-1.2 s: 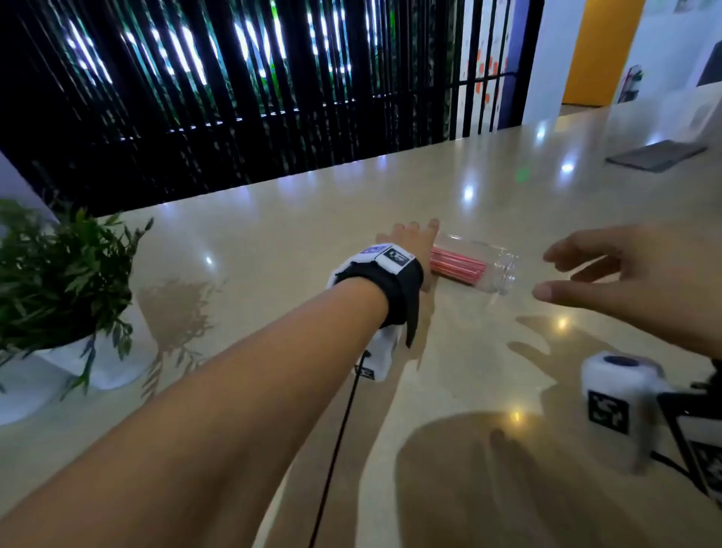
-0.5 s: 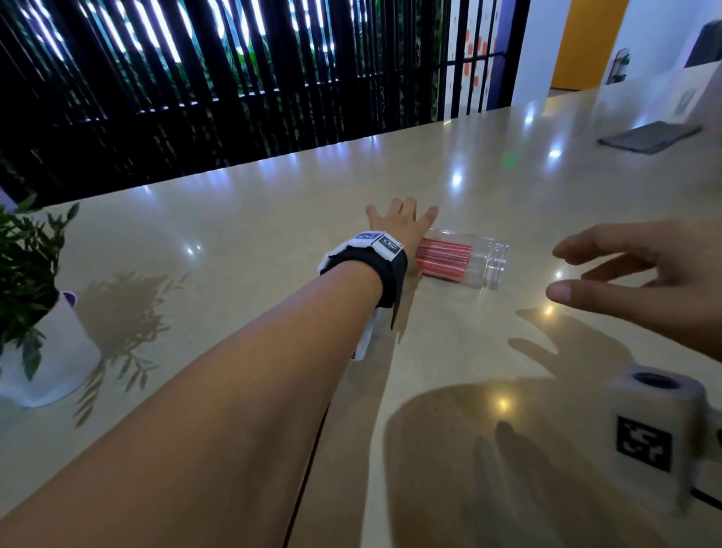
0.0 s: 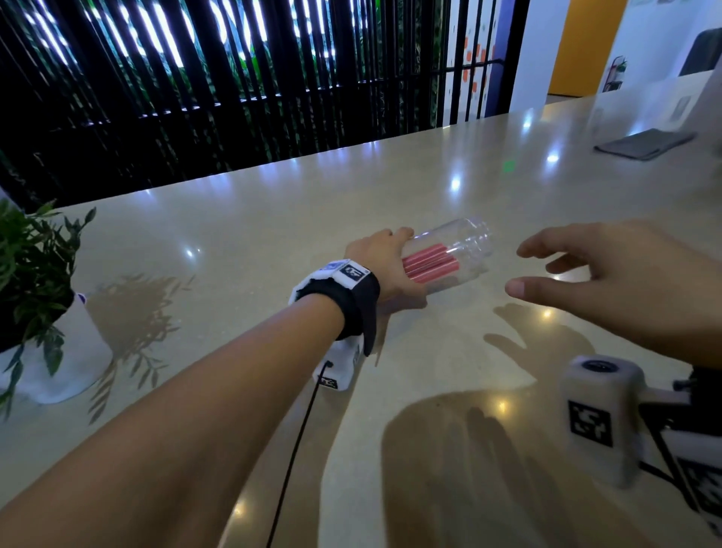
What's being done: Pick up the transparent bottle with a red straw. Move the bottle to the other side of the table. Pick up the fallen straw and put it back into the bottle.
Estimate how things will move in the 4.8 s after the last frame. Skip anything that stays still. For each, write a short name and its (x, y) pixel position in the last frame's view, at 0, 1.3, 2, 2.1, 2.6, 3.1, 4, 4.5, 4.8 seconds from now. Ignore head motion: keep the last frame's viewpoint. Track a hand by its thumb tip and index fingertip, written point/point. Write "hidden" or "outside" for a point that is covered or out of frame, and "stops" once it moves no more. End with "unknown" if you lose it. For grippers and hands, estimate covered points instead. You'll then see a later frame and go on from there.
left hand: (431, 296)/(416, 242) outside/(135, 155) unknown

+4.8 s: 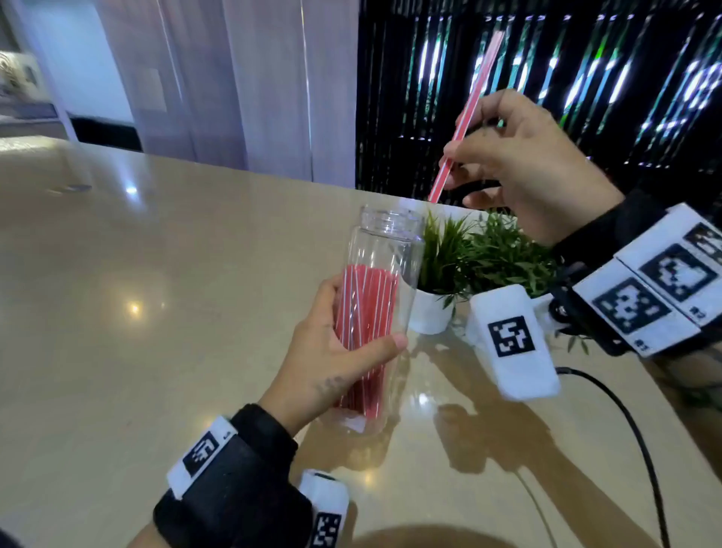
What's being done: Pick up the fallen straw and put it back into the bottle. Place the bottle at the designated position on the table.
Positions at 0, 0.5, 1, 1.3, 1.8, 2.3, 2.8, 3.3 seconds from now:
transparent bottle of red straws: (373, 320) (699, 244) outside outside outside outside outside (655, 315)
left hand: (407, 344)/(375, 276) outside/(699, 169) outside outside outside unknown
right hand: (444, 142)/(459, 123) outside unknown

